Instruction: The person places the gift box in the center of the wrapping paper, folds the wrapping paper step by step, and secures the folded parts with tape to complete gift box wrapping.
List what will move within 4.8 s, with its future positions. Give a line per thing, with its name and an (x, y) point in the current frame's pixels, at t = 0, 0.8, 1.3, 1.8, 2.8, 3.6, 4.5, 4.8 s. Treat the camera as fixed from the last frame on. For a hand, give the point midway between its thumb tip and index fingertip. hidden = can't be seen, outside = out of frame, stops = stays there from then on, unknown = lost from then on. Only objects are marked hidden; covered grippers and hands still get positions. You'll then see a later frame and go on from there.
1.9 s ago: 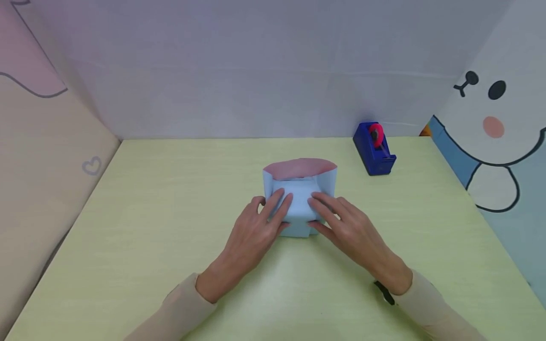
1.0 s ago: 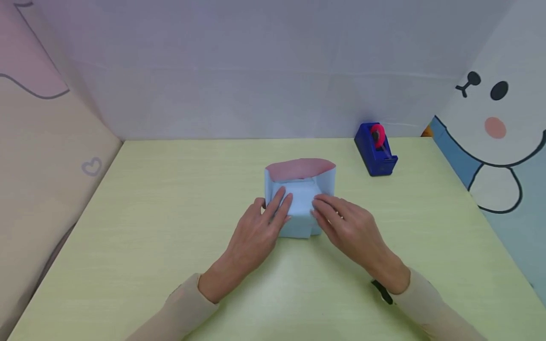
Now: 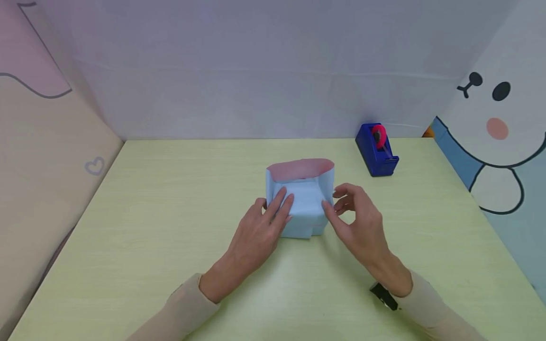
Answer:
left hand: (289, 207) (289, 208) (289, 208) (290, 208) (287, 207) (279, 191) (288, 195) (290, 197)
right hand: (328, 200) (322, 198) (315, 187) (313, 187) (310, 185) stops

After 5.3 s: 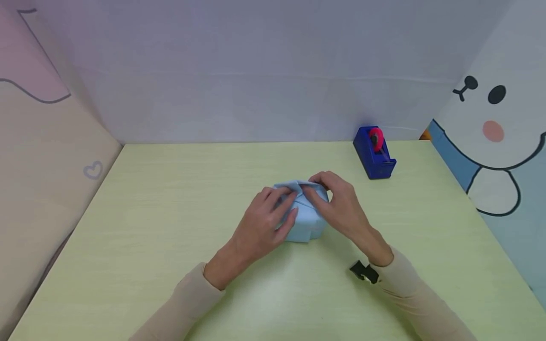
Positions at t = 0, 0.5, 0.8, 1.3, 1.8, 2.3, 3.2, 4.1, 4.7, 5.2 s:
left hand: (295, 203) (288, 201) (280, 193) (281, 191) (281, 193) (285, 207) (290, 218) stops
right hand: (305, 189) (305, 191) (300, 193) (300, 195) (301, 205) (302, 206) (300, 213) (301, 212) (309, 207) (323, 197)

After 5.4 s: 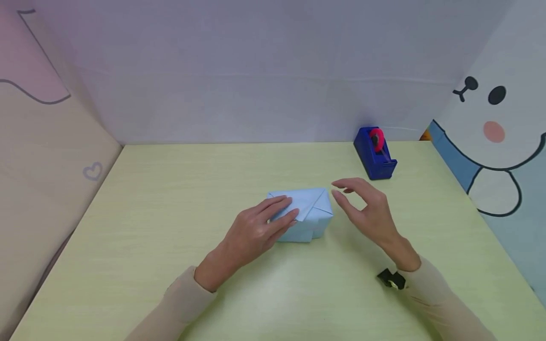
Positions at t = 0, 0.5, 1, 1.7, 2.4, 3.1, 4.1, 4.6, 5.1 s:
right hand: (333, 191) (345, 184) (358, 176) (371, 168) (383, 162) (388, 159) (387, 158) (389, 159) (390, 165)

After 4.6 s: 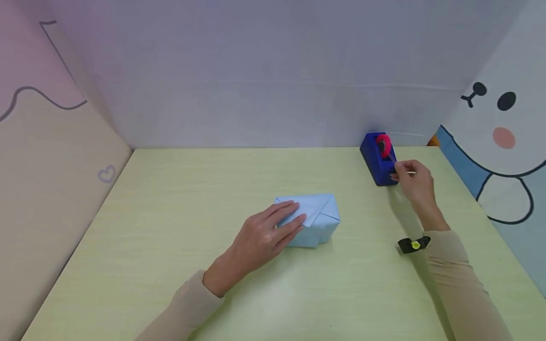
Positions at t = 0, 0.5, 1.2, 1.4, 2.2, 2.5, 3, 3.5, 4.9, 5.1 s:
small piece of translucent pink tape: hidden (399, 170) (400, 170) (400, 169) (400, 170) (400, 170) (400, 171) (399, 175) (383, 177) (380, 178)
right hand: (396, 164) (397, 170) (399, 170) (399, 171) (398, 170) (397, 170) (397, 171) (393, 174) (381, 177) (379, 178)

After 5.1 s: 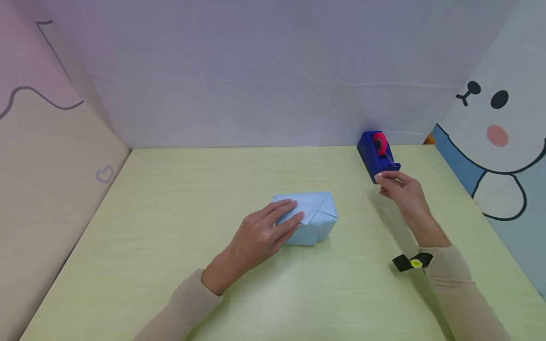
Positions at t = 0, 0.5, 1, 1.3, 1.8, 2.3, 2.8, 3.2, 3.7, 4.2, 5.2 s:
small piece of translucent pink tape: (377, 176) (362, 184) (354, 183) (347, 186) (338, 193) (323, 207) (310, 220) (306, 224) (306, 227) (306, 226) (304, 219)
right hand: (375, 176) (364, 176) (357, 180) (351, 184) (341, 190) (328, 206) (315, 220) (312, 225) (312, 229) (309, 231) (324, 220)

